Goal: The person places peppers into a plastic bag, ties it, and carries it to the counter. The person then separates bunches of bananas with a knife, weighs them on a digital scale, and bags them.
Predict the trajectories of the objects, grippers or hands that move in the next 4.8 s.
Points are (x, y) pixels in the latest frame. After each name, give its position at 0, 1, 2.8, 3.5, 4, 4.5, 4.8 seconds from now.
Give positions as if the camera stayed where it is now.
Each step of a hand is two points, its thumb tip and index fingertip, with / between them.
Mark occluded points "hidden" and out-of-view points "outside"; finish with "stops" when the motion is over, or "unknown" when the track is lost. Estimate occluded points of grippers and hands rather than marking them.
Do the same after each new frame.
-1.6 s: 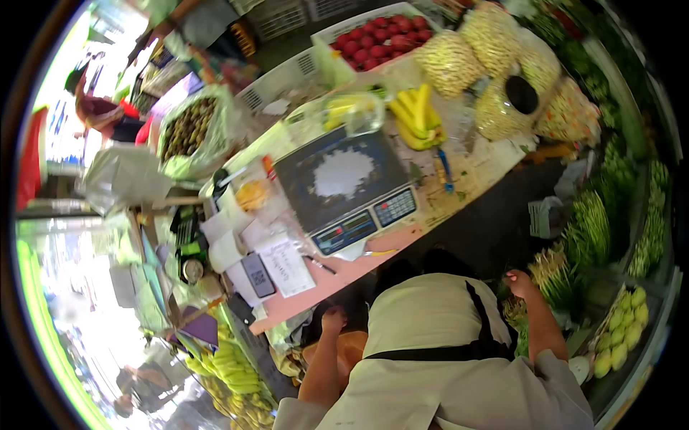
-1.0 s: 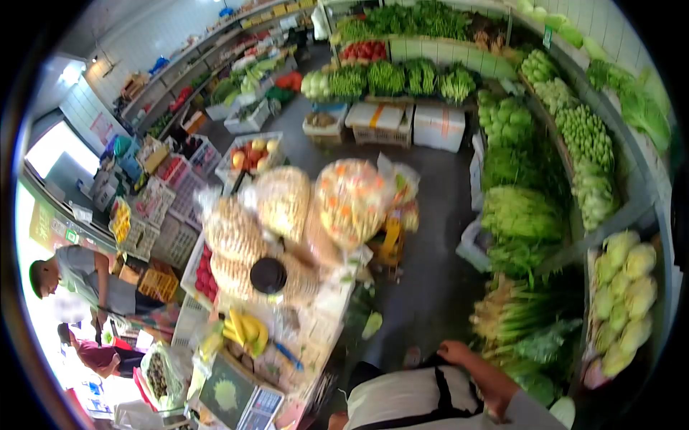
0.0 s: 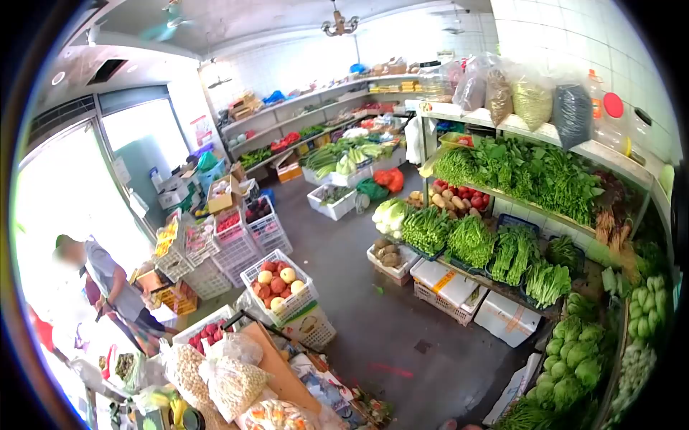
clear plastic bag: hidden hidden (342, 166) (270, 140) (262, 137) (272, 129) (276, 126)
left hand: (382, 388)/(380, 389) (338, 312)/(338, 315) (284, 181)/(284, 184) (266, 143)/(266, 145) (259, 140)/(258, 141) (271, 128)/(271, 130) (274, 125)/(274, 127)
right hand: outside (468, 320)/(476, 324) (334, 168)/(335, 172) (273, 139)/(272, 138) (267, 134)/(266, 136) (272, 130)/(273, 130) (274, 126)/(273, 128)

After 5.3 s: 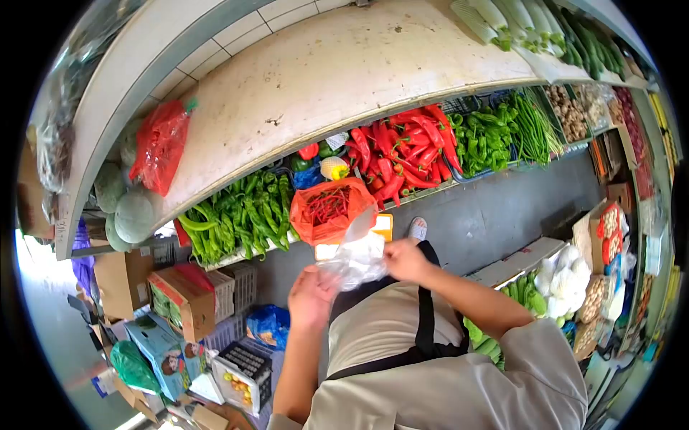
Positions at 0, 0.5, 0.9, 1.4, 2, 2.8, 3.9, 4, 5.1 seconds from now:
clear plastic bag: (353, 256) (376, 262) (387, 269) (416, 268) (407, 256) (397, 270) (391, 259) (393, 253) (398, 251)
handful of long red peppers: hidden hidden hidden hidden (407, 140) (399, 135) (412, 261) (412, 262) (405, 238)
left hand: (312, 271)/(318, 271) (351, 273)/(346, 261) (359, 303)/(352, 303) (406, 307)/(400, 308) (401, 290)/(387, 289) (391, 300)/(375, 302) (370, 278)/(381, 277) (378, 274)/(386, 277) (373, 284)/(374, 283)
right hand: (375, 257)/(384, 259) (401, 246)/(389, 238) (421, 163)/(419, 133) (424, 146)/(405, 120) (420, 147)/(396, 124) (406, 143)/(390, 118) (428, 258)/(395, 258) (428, 257)/(395, 257) (433, 219)/(419, 218)

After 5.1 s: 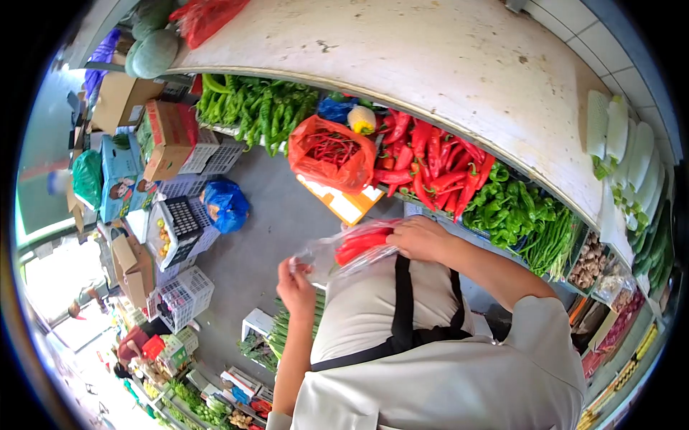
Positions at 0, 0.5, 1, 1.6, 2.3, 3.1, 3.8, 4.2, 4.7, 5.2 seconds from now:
clear plastic bag: (344, 252) (343, 240) (340, 261) (343, 254) (334, 251) (346, 251) (351, 258) (319, 275) (316, 281) (316, 260)
handful of long red peppers: (362, 245) (334, 237) (338, 263) (341, 252) (326, 253) (346, 234) hidden hidden hidden hidden
long red pepper: hidden hidden hidden (463, 147) (467, 141) (347, 259) hidden hidden hidden hidden
pair of long red peppers: hidden hidden hidden hidden hidden hidden hidden hidden (395, 125) (381, 159)
left hand: (298, 262)/(302, 260) (304, 268)/(317, 268) (301, 286)/(311, 285) (303, 286)/(315, 283) (297, 282)/(305, 270) (318, 292)/(318, 266) (322, 298)/(330, 297) (309, 313)/(315, 311) (305, 319)/(310, 318) (315, 308)/(298, 278)
right hand: (401, 252)/(391, 239) (468, 176)/(483, 177) (473, 146)/(490, 132) (457, 148)/(470, 132) (453, 154)/(474, 143) (366, 269)/(354, 245) (378, 200)/(377, 187) (391, 174)/(385, 165) (404, 157)/(399, 150) (370, 193)/(371, 180)

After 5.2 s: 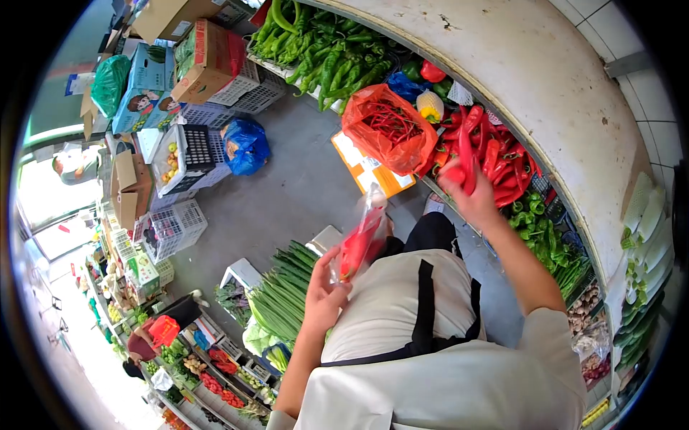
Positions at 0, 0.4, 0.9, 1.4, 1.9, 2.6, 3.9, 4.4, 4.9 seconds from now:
clear plastic bag: (362, 236) (382, 212) (368, 260) (376, 235) (355, 241) (194, 235) (136, 278) (126, 274) (119, 271)
pair of long red peppers: (465, 156) (351, 272) (358, 265) (357, 247) (369, 239) hidden hidden hidden hidden
left hand: (346, 288)/(335, 250) (342, 304)/(305, 236) (342, 302)/(332, 253) (335, 300)/(334, 253) (296, 277)/(294, 245) (190, 274)/(187, 261) (139, 295)/(140, 294) unknown
right hand: (443, 185)/(447, 172) (372, 274)/(356, 257) (380, 279)/(372, 268) (366, 256)/(351, 228) (393, 251)/(404, 224) (213, 216)/(212, 213) (138, 270)/(138, 264) unknown

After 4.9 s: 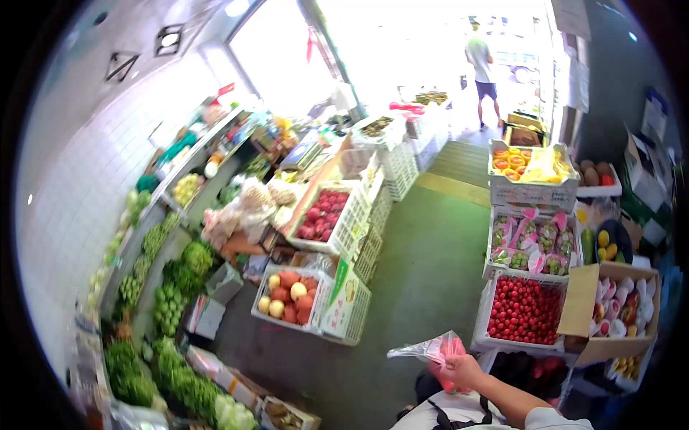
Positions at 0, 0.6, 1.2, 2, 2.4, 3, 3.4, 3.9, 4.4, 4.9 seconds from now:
clear plastic bag: (436, 353) (408, 225) (338, 147) (296, 141) (295, 140) (303, 146) (317, 173) (335, 292) (401, 417) outside
left hand: outside (364, 324)/(361, 324) (356, 245)/(357, 249) (390, 201)/(392, 204) (392, 187)/(393, 191) (402, 195)/(404, 199) (399, 235)/(403, 235) (421, 278)/(424, 283) (454, 347)/(458, 346) outside
right hand: (442, 369)/(453, 371) (412, 229)/(420, 229) (337, 141)/(343, 138) (296, 144)/(298, 144) (293, 141)/(293, 137) (297, 144)/(296, 146) (293, 161)/(299, 156) (320, 269)/(315, 257) (389, 394)/(377, 395) outside

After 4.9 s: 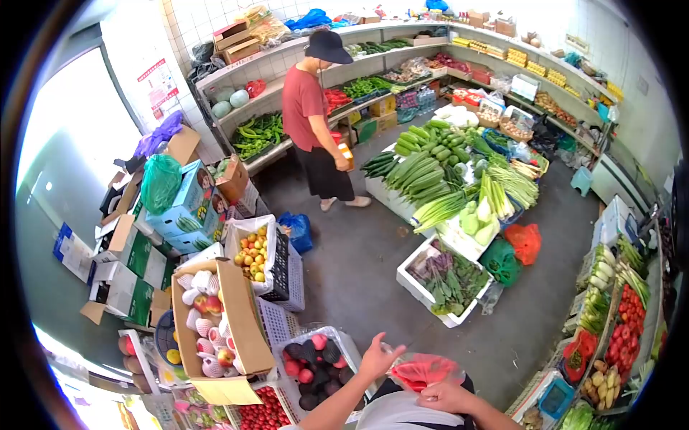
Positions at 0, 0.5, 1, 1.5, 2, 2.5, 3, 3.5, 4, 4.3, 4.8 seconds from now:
clear plastic bag: (425, 372) (399, 269) (324, 208) (288, 169) (260, 144) (273, 137) (275, 138) (276, 144) stops
left hand: (399, 348)/(380, 336) (370, 304)/(365, 308) (305, 223)/(310, 228) (278, 173)/(281, 176) (259, 149)/(259, 151) (264, 139)/(263, 141) (266, 134)/(267, 136) stops
right hand: (419, 403)/(433, 401) (403, 284)/(417, 277) (340, 203)/(353, 202) (308, 160)/(313, 160) (255, 83)/(251, 82) (257, 59)/(252, 55) (314, 92)/(314, 94) (322, 106)/(326, 104) (325, 101)/(326, 97) (325, 99)/(327, 100) (323, 106)/(327, 101)

